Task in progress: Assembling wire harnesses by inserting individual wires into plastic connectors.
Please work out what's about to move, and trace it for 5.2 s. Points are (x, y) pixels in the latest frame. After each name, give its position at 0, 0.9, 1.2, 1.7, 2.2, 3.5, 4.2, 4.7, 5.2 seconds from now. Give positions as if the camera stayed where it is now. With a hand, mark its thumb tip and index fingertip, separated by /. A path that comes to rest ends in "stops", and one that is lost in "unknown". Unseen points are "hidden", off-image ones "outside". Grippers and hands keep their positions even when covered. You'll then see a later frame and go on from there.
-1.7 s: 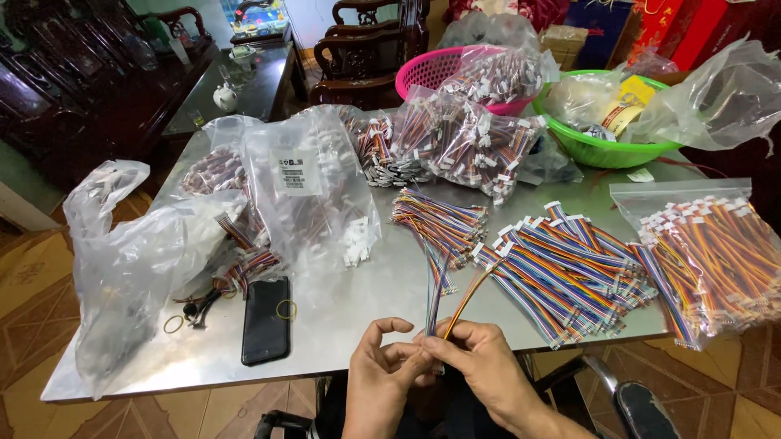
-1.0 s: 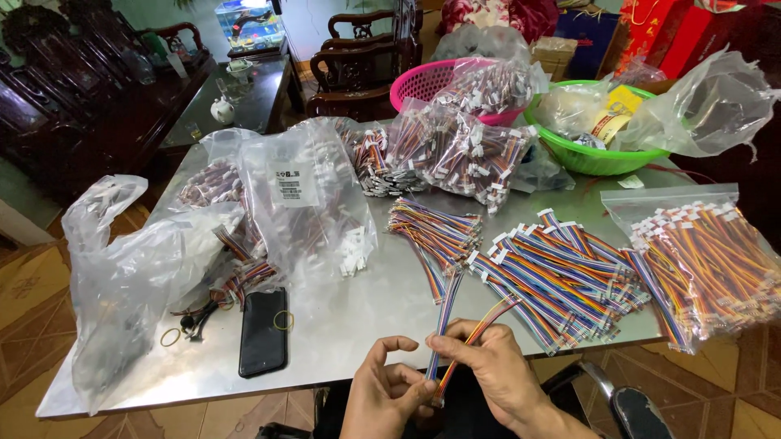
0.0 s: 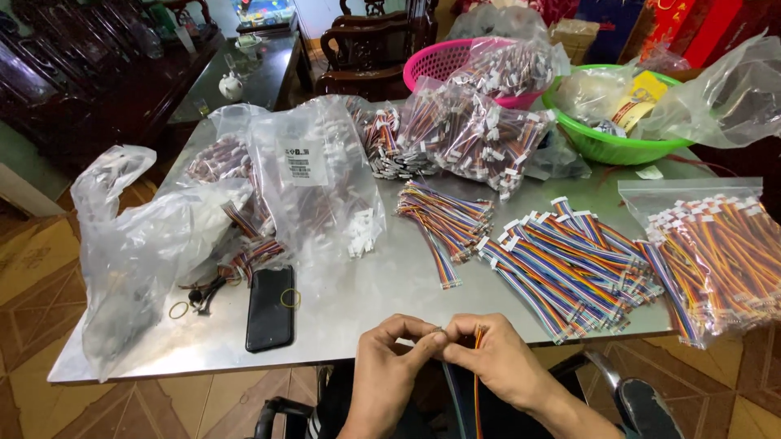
rainbow ribbon cable: (461, 388) (487, 357) (485, 357) (486, 358) (485, 355) (490, 338) (483, 348) (481, 360) (485, 362)
small white plastic connector: hidden hidden hidden hidden (390, 304) (406, 291) (411, 298) (416, 309) (418, 311)
left hand: (444, 335)/(439, 340) (367, 262)/(364, 245) (369, 284)/(371, 265) (368, 273)/(367, 268) (390, 298)/(393, 297) (406, 290)/(417, 292) (408, 300)/(418, 288) (412, 306)/(420, 295) (413, 309)/(422, 299)
right hand: (435, 344)/(449, 360) (443, 315)/(448, 324) (444, 317)/(447, 324) (442, 320)/(448, 329) (441, 320)/(448, 330) (451, 297)/(459, 305) (431, 311)/(425, 315) (427, 321)/(427, 333) (431, 321)/(432, 334)

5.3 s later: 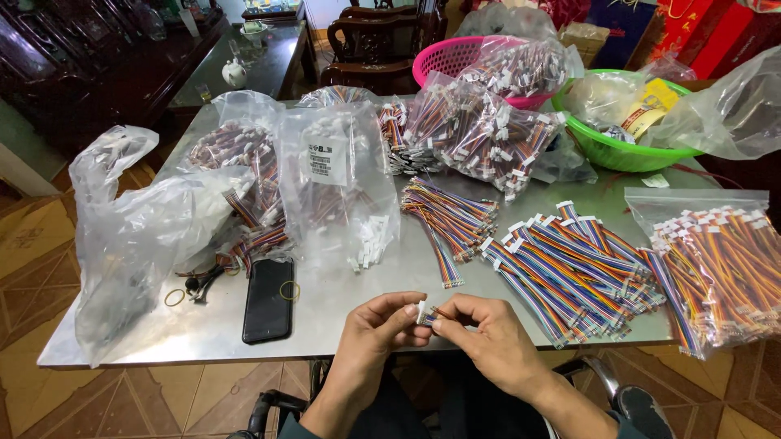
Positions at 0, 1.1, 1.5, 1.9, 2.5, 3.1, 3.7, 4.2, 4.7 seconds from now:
rainbow ribbon cable: (488, 363) (485, 367) (483, 365) (483, 368) (478, 364) (467, 361) (472, 368) (437, 308) (439, 307)
small white plastic connector: (422, 311) (420, 314) (422, 314) (424, 316) (423, 313) (425, 307) (428, 309) (426, 243) (435, 244)
left hand: (418, 309)/(426, 298) (419, 319)/(423, 305) (420, 318)/(425, 305) (421, 319)/(427, 306) (421, 316)/(425, 304) (422, 307)/(426, 321) (424, 308)/(421, 325) (451, 360)/(438, 362) (448, 363)/(430, 368)
right hand: (433, 320)/(440, 337) (432, 322)/(437, 338) (432, 321)/(448, 343) (433, 320)/(442, 341) (429, 323)/(444, 340) (426, 317)/(423, 329) (423, 321)/(425, 334) (435, 339)/(439, 343) (435, 334)/(444, 343)

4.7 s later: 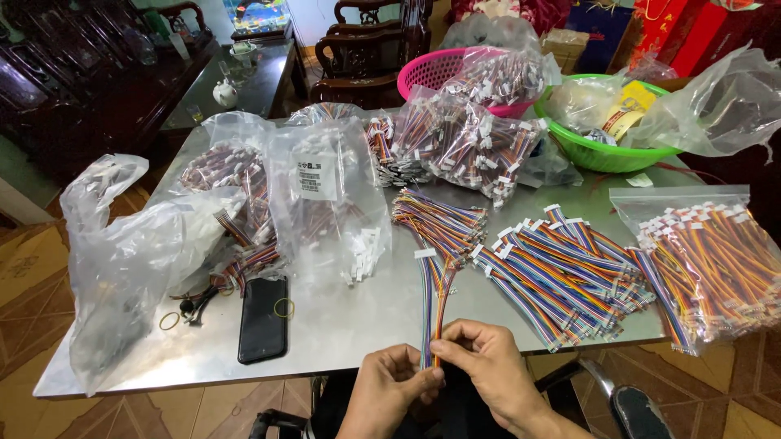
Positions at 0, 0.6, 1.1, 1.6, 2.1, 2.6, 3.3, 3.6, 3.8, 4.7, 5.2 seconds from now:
rainbow ribbon cable: (432, 317) (452, 369) (461, 392) (458, 393) (470, 388) (475, 381) (477, 381) (477, 381) (476, 381) (491, 375) (537, 296)
rainbow ribbon cable: (432, 254) (432, 254) (432, 254) (432, 254) (432, 254) (432, 254) (432, 254) (432, 254) (432, 254) (432, 254) (412, 260)
small white plastic connector: (425, 254) (414, 305) (420, 343) (422, 346) (422, 340) (419, 332) (423, 327) (425, 323) (426, 323) (435, 319) (484, 260)
left hand: (443, 373)/(426, 378) (433, 352)/(406, 311) (425, 324)/(430, 332) (430, 330)/(425, 336) (426, 325)/(420, 336) (416, 331)/(422, 325) (419, 325)/(425, 320) (428, 332)/(428, 321) (430, 334)/(426, 320) (438, 326)/(436, 313) (412, 318)/(415, 315)
right hand: (429, 344)/(438, 353) (434, 321)/(440, 329) (426, 342)/(444, 354) (429, 341)/(439, 352) (429, 334)/(432, 346) (436, 325)/(431, 332) (436, 326)/(435, 338) (439, 326)/(441, 339) (440, 327)/(440, 340) (447, 338)/(442, 336) (485, 286)/(480, 271)

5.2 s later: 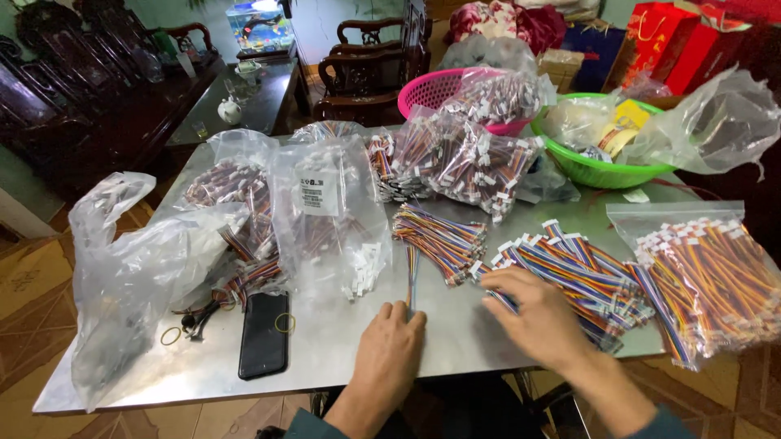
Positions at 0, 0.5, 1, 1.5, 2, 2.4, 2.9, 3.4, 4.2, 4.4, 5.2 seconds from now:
rainbow ribbon cable: (412, 276) (405, 290) (435, 291) (446, 294) (455, 318) (461, 337) (465, 365) (457, 409) (471, 386) (485, 376) (483, 376)
left hand: (413, 333)/(416, 330) (365, 325)/(374, 309) (422, 343)/(399, 327) (431, 347)/(406, 335) (445, 365)/(419, 340) (446, 383)/(427, 357) (455, 417)/(438, 383) (439, 350)/(434, 352) (429, 333)/(429, 344) (379, 308)/(354, 295) (413, 337)/(420, 325)
right hand: (485, 301)/(480, 286) (444, 318)/(444, 288) (419, 338)/(422, 349) (425, 343)/(418, 339) (432, 346)/(436, 348) (444, 329)/(444, 334) (455, 320)/(453, 325) (432, 358)/(443, 375) (431, 345)/(437, 354) (446, 333)/(452, 344) (434, 333)/(433, 343)

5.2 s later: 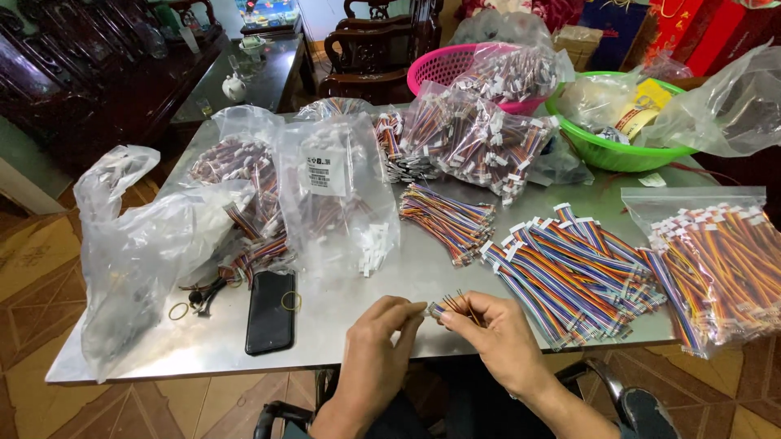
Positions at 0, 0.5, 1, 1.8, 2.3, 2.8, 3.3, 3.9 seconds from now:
rainbow ribbon cable: (491, 357) (496, 361) (493, 364) (496, 367) (498, 369) (496, 369) (493, 371) (479, 370)
left hand: (420, 317)/(427, 305) (418, 307)/(427, 290) (420, 306)/(431, 294) (427, 316)/(435, 303) (425, 328)/(435, 310) (430, 326)/(439, 311) (431, 323)/(437, 309) (430, 318)/(434, 333)
right hand: (441, 313)/(440, 323) (442, 313)/(458, 330) (438, 319)/(451, 333) (442, 325)/(459, 342) (440, 329)/(448, 343) (441, 326)/(445, 343) (437, 328)/(438, 338) (436, 328)/(429, 335)

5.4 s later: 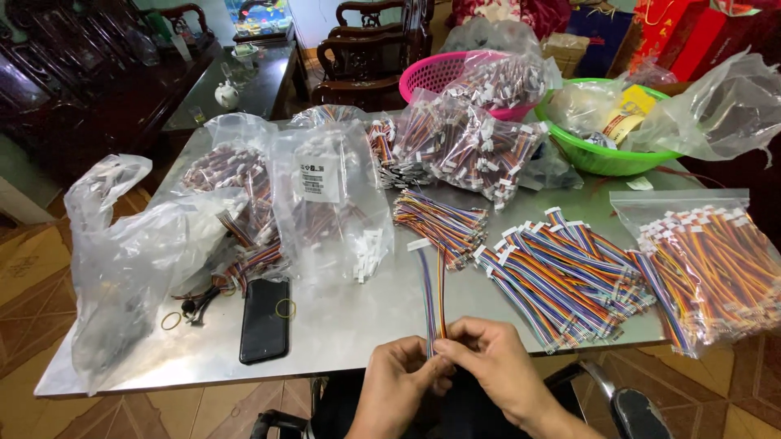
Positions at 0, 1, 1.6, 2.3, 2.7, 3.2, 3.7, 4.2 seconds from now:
rainbow ribbon cable: (434, 307) (448, 395) (479, 381) (475, 387) stops
small white plastic connector: (419, 245) (418, 345) (432, 325) stops
left hand: (454, 353)/(443, 373) (434, 327)/(425, 335) (427, 324)/(433, 314) stops
right hand: (434, 344)/(437, 351) (426, 350)/(440, 362) (439, 325)/(439, 337) stops

